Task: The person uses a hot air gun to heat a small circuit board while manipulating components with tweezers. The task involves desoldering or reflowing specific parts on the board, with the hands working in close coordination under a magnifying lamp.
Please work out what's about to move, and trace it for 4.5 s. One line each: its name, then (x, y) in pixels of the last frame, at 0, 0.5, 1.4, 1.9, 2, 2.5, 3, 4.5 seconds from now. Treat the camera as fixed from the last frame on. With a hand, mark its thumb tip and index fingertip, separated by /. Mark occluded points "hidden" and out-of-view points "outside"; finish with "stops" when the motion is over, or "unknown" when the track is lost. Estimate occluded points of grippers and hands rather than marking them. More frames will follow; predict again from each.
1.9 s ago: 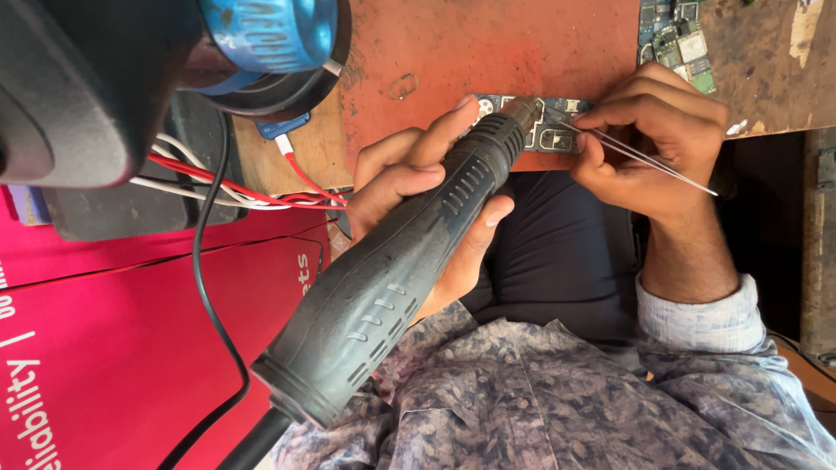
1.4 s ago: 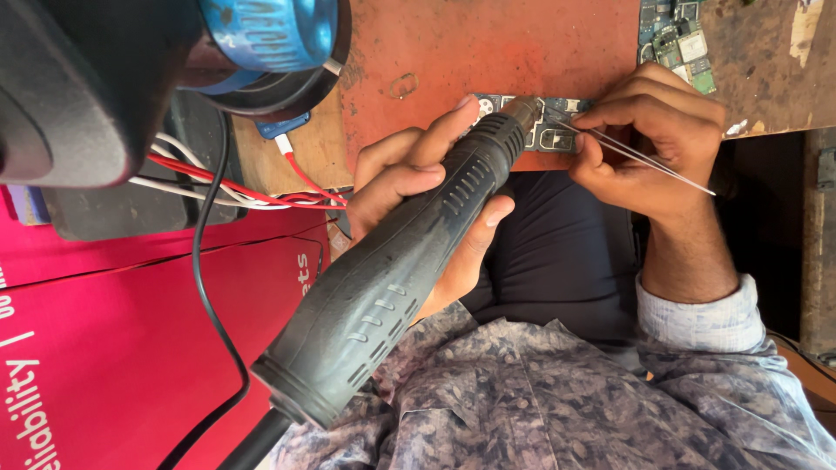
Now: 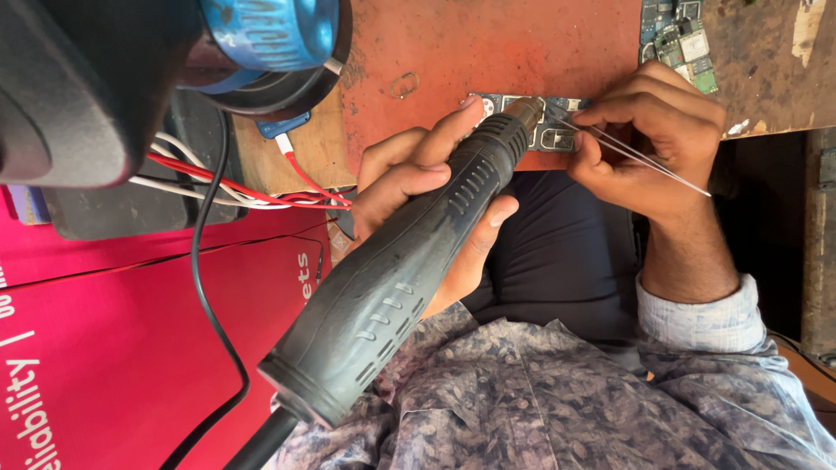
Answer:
black hot air gun: (408, 256) (408, 255) (426, 240) (430, 232) (433, 229) (445, 223) (442, 222) (415, 226)
left hand: (513, 200)/(461, 168) (514, 201)/(456, 160) (523, 194)/(460, 157) (525, 188)/(463, 150) (526, 187)/(467, 147) (532, 187)/(480, 146) (530, 185)/(478, 144) (518, 187)/(449, 142)
right hand: (575, 127)/(589, 111) (579, 129)/(593, 111) (571, 132)/(584, 120) (573, 131)/(586, 122) (572, 131)/(584, 120) (572, 131)/(582, 123) (569, 135)/(583, 128) (587, 128)/(595, 119)

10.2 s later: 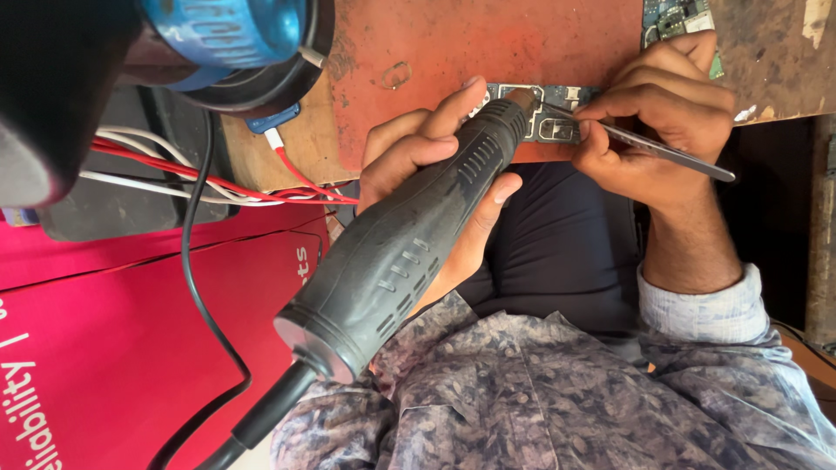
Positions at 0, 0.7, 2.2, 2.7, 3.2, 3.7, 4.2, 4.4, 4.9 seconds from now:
black hot air gun: (414, 234) (417, 235) (423, 219) (490, 110) (519, 69) (514, 69) (513, 69) (504, 72) (494, 69)
metal tweezers: (637, 140) (633, 144) (625, 150) (623, 147) (615, 146) stops
left hand: (519, 185)/(452, 135) (520, 186)/(452, 139) (516, 188)/(491, 148) (544, 140)/(562, 97) (532, 119)/(495, 40) (543, 114)/(514, 39) (542, 113)/(536, 61) (552, 108)/(512, 37) (550, 104)/(510, 56)
right hand: (581, 125)/(590, 111) (574, 126)/(583, 113) (566, 128)/(580, 119) (559, 116)/(580, 112) (560, 120)/(566, 112) stops

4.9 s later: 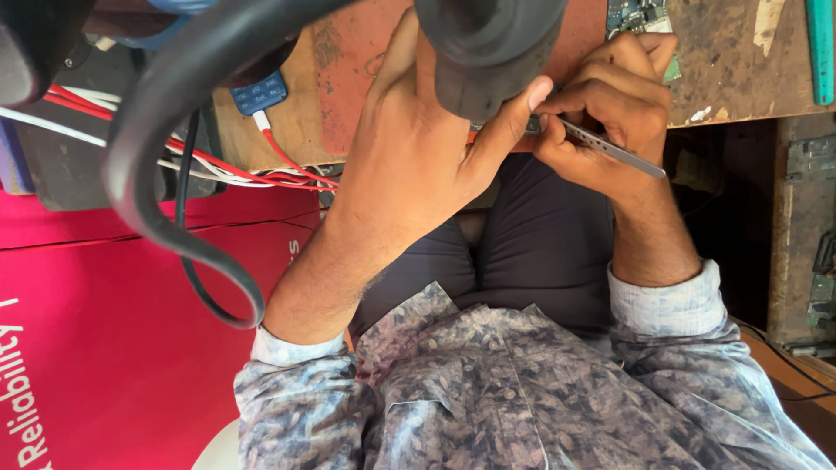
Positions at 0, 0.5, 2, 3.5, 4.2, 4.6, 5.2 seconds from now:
black hot air gun: (486, 55) (480, 55) (463, 52) (457, 51) (465, 60) (460, 60) (451, 56)
left hand: (540, 92)/(502, 42) (540, 88)/(505, 48) (535, 95)/(502, 69) stops

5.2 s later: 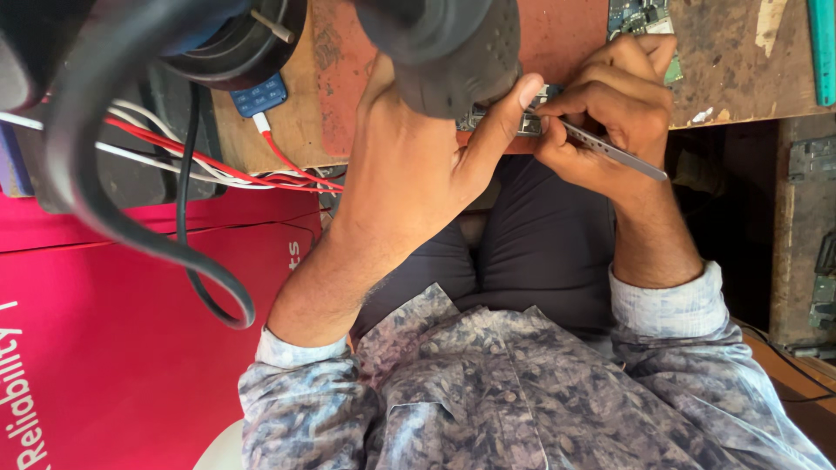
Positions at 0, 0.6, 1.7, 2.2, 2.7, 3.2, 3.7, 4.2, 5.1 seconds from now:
black hot air gun: (451, 59) (289, 277) (259, 309) (262, 303) (262, 300) (263, 298) (264, 296) (266, 294) (272, 289)
left hand: (524, 100)/(503, 74) (397, 223)/(268, 207) (342, 262)/(222, 253) (351, 258)/(226, 250) (354, 257)/(231, 246) (354, 257)/(232, 244) (357, 254)/(239, 242) (360, 249)/(242, 243) (366, 245)/(249, 236)

